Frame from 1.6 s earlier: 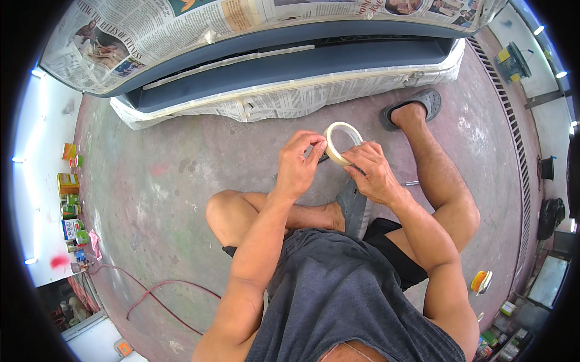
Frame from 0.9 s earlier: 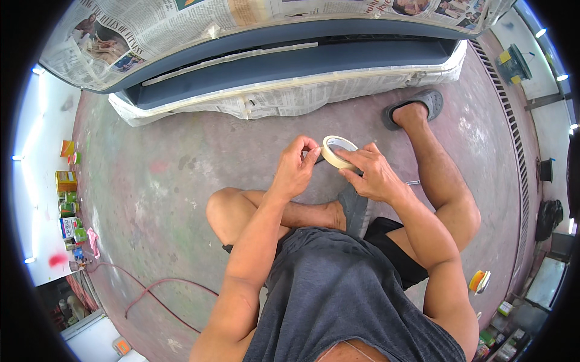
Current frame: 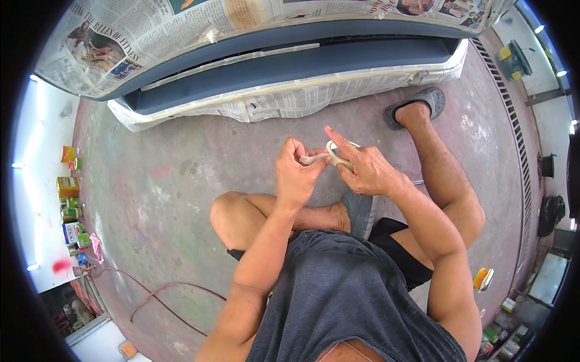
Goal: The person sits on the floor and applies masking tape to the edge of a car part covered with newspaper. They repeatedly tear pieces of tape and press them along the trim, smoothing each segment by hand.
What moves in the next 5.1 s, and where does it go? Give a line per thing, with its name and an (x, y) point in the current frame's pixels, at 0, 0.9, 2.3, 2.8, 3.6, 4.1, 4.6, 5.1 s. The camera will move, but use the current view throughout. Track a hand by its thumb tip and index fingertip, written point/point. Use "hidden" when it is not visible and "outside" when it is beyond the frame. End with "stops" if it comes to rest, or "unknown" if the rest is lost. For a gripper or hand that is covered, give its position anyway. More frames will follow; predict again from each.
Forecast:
roll of masking tape: (342, 156) (329, 164) (327, 189) stops
strip of masking tape: (313, 159) (303, 165) (302, 146) (322, 99) (330, 55) hidden hidden hidden
left hand: (326, 155)/(305, 157) (309, 161)/(294, 172) (295, 151)/(286, 147) (304, 105)/(301, 102) (314, 59)/(314, 54) (314, 56)/(316, 51) stops
right hand: (342, 167)/(330, 124) (324, 164)/(321, 162) (319, 143)/(319, 136) (345, 96)/(346, 95) (349, 58)/(349, 54) (348, 53)/(346, 50) (349, 56)/(348, 52) (351, 54)/(347, 47)

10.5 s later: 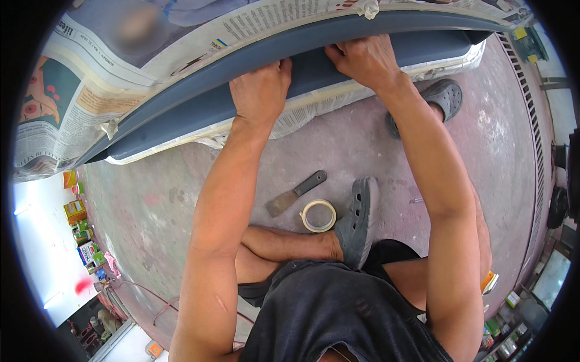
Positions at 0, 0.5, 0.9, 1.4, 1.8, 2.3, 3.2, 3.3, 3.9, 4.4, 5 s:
left hand: (285, 57)/(279, 53) (261, 66)/(252, 67) (260, 68)/(249, 71) (226, 170)/(222, 174) (253, 161)/(248, 153) (300, 83)/(300, 64) (289, 85)/(291, 69) (289, 85)/(290, 69) (260, 101)/(263, 81) (206, 222)/(199, 215) (209, 216)/(199, 209)
right hand: (329, 44)/(333, 38) (331, 46)/(332, 41) (323, 49)/(325, 45) (313, 43)/(316, 33) (331, 48)/(325, 39) (328, 53)/(311, 45) (322, 62)/(303, 52) (322, 61)/(304, 52) (331, 49)/(312, 42) (315, 53)/(304, 46) (300, 43)/(299, 44)

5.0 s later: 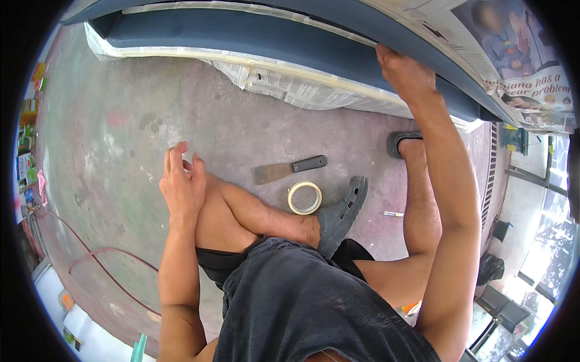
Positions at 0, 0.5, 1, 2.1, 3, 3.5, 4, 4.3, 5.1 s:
left hand: (194, 157)/(186, 145) (195, 156)/(185, 144) (198, 154)/(188, 142) (152, 180)/(139, 186) stops
right hand: (386, 48)/(385, 48) (394, 54)/(400, 53) (380, 49)/(387, 50) (452, 82)/(439, 71) (445, 70)/(428, 51) (431, 79)/(410, 60) (456, 94)/(440, 76) (460, 89)/(440, 61) (458, 80)/(436, 53)

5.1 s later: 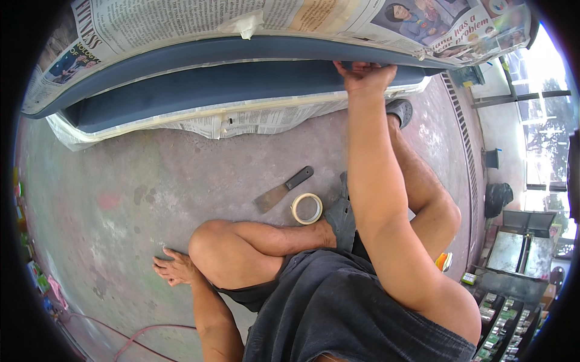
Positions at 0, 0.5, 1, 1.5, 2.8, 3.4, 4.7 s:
putty knife with black handle: (285, 188) (285, 188) (285, 188) (285, 188) (285, 188) (325, 137) (344, 66)
right hand: (394, 56)/(368, 41) (366, 74)/(365, 59) (350, 77)/(340, 57) (347, 68)/(336, 56) (316, 153)/(303, 147) (332, 149)/(317, 133) (362, 72)/(342, 60)

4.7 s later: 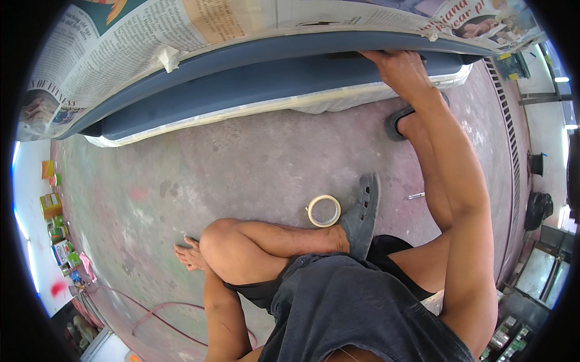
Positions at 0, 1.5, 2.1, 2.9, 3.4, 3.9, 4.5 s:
putty knife with black handle: (361, 55) (386, 56) (338, 158) (325, 175) stops
right hand: (383, 61)/(358, 48) (405, 59)/(382, 47) (343, 164)/(329, 154) (351, 72)/(350, 47) (359, 72)/(356, 46) (335, 72)/(321, 58) (312, 51)/(313, 49)

